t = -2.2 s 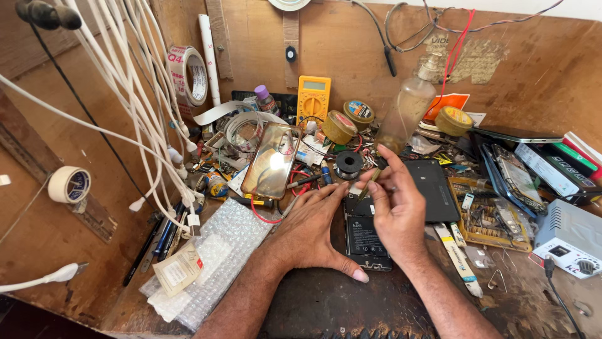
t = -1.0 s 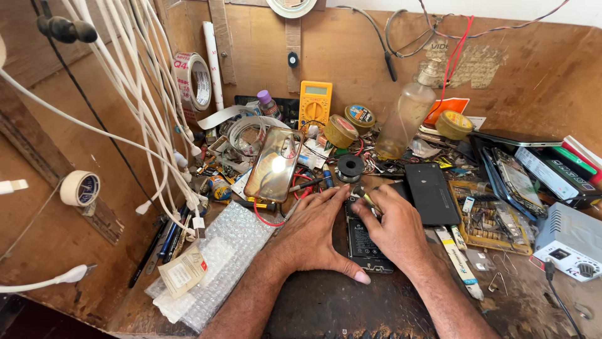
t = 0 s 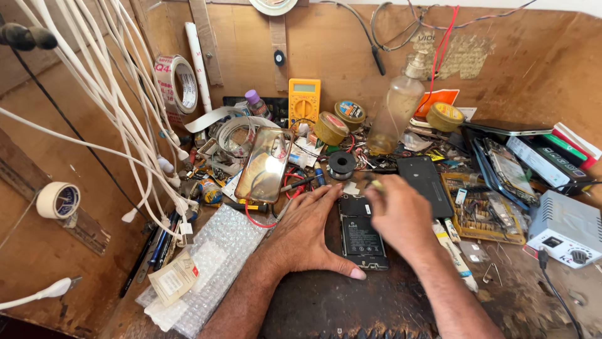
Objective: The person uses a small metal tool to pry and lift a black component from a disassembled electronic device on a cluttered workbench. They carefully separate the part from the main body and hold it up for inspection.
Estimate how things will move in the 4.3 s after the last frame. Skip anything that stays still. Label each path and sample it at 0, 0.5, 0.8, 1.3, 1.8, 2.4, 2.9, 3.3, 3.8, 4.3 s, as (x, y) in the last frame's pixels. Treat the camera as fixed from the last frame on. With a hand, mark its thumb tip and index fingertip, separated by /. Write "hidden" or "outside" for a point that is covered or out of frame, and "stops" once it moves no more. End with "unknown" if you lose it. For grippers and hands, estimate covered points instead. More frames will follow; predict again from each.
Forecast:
small yellow-green screwdriver: (377, 186) (405, 193) (407, 191) (403, 192) (406, 192) (400, 177) (397, 182) (388, 184) stops
opened black smartphone with exposed battery: (362, 233) (362, 233) (365, 233) (369, 228) (352, 220) (346, 223) (341, 225) stops
left hand: (356, 283)/(335, 184) (356, 285)/(337, 184) (363, 263)/(340, 184) (393, 232)/(330, 204) (361, 238)/(327, 199) (363, 235)/(331, 204) (359, 236)/(330, 202) (359, 236)/(323, 212) stops
right hand: (370, 192)/(376, 187) (395, 196)/(402, 196) (399, 188)/(403, 186) (401, 188)/(406, 183) (401, 190)/(407, 184) (401, 176)/(400, 169) (398, 177)/(402, 174) (381, 184)/(398, 163) (379, 186)/(399, 153) (377, 186)/(398, 153)

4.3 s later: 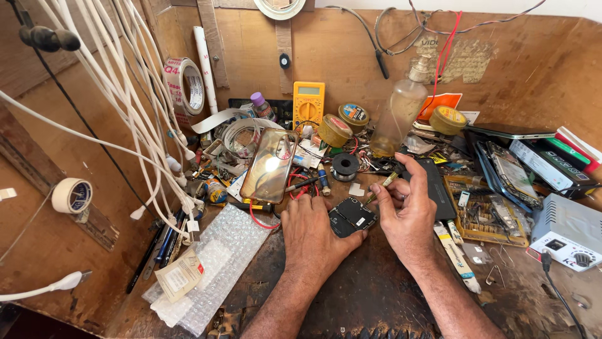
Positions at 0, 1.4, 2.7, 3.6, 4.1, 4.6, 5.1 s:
small yellow-green screwdriver: (384, 185) (378, 180) (375, 174) (372, 198) (359, 197) (399, 196) (400, 211)
right hand: (378, 187)/(399, 154) (365, 194)/(386, 155) (371, 178)/(375, 149) (362, 205)/(367, 199) (361, 205)/(369, 201) (389, 201)/(395, 200) (385, 216)/(392, 210)

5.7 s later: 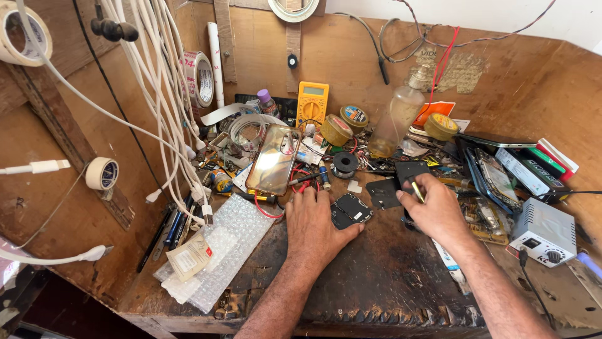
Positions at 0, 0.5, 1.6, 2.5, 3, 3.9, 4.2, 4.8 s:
small yellow-green screwdriver: (417, 191) (396, 187) (390, 190) (388, 188) (393, 186) stops
right hand: (401, 194)/(411, 185) (397, 181)/(400, 174) (386, 191)/(405, 160) (377, 199)/(398, 162) (382, 190)/(398, 160) (395, 186)/(404, 160) (391, 184)/(402, 159) (390, 187)/(404, 160)

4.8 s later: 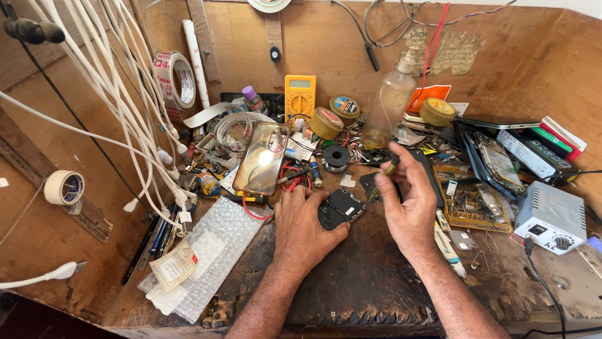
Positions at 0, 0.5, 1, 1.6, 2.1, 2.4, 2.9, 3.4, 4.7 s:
left hand: (344, 229)/(324, 195) (344, 228)/(325, 194) (344, 228)/(324, 194) (345, 227)/(325, 194) (344, 229)/(325, 195) (345, 228)/(325, 195) (345, 227)/(326, 195) (352, 227)/(333, 187) (355, 218)/(331, 189)
right hand: (379, 179)/(392, 150) (379, 177)/(389, 151) (383, 178)/(396, 143) (371, 185)/(390, 149) (368, 187)/(390, 150) (379, 186)/(389, 151) (377, 183)/(393, 146) (373, 184)/(394, 146) (391, 175)/(407, 140)

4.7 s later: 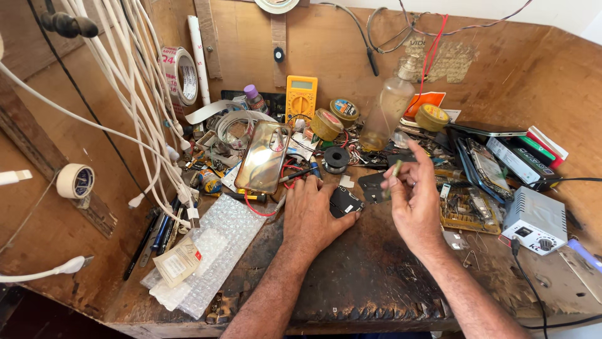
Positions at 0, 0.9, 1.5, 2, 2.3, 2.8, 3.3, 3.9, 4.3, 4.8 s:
small yellow-green screwdriver: (393, 175) (371, 198) (364, 200) (368, 196) (360, 200) (383, 181) (397, 187) (408, 203) (409, 200) (399, 187)
opened black smartphone with exposed battery: (337, 208) (337, 208) (338, 208) (338, 208) (337, 208) (337, 210) (337, 209) (335, 219) (334, 222) (331, 226)
left hand: (355, 218)/(332, 190) (353, 218)/(331, 188) (353, 219)/(332, 190) (353, 218)/(333, 189) (353, 221)/(333, 190) (354, 219)/(333, 190) (353, 221)/(330, 192) (355, 218)/(323, 189) (348, 203)/(340, 182) (340, 204)/(341, 190)
right hand: (392, 178)/(408, 144) (367, 207)/(371, 199) (368, 208)/(374, 199) (370, 208)/(376, 205) (376, 210)/(375, 199) (378, 191)/(385, 190) (388, 192)/(392, 193) (416, 190)/(411, 187) (420, 191)/(420, 188) (392, 188)/(429, 160)

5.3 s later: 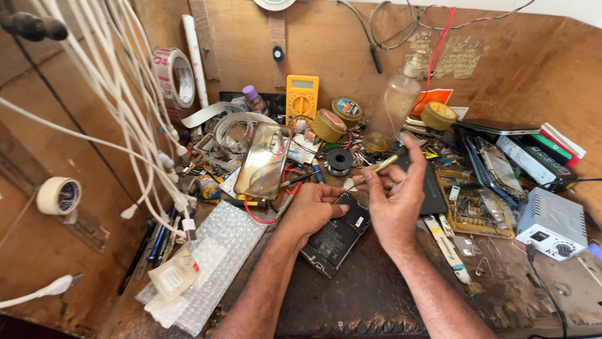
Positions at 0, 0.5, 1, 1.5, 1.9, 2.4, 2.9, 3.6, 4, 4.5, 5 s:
small yellow-green screwdriver: (374, 170) (369, 171) (358, 174) (360, 175) (359, 176) (357, 175) (360, 177) (355, 174) (359, 171) (355, 167) (353, 167)
opened black smartphone with exposed battery: (337, 234) (336, 236) (335, 236) (335, 236) (334, 236) (336, 237) (337, 237) (335, 235) (344, 236) stops
right hand: (369, 172)/(405, 138) (361, 175)/(389, 143) (350, 178)/(370, 143) (347, 179)/(371, 142) (354, 183)/(372, 146) (346, 181)/(369, 142) (352, 182)/(373, 144) (346, 181)/(369, 144) (352, 176)/(376, 140) (344, 178)/(364, 140) (341, 174)/(359, 139)

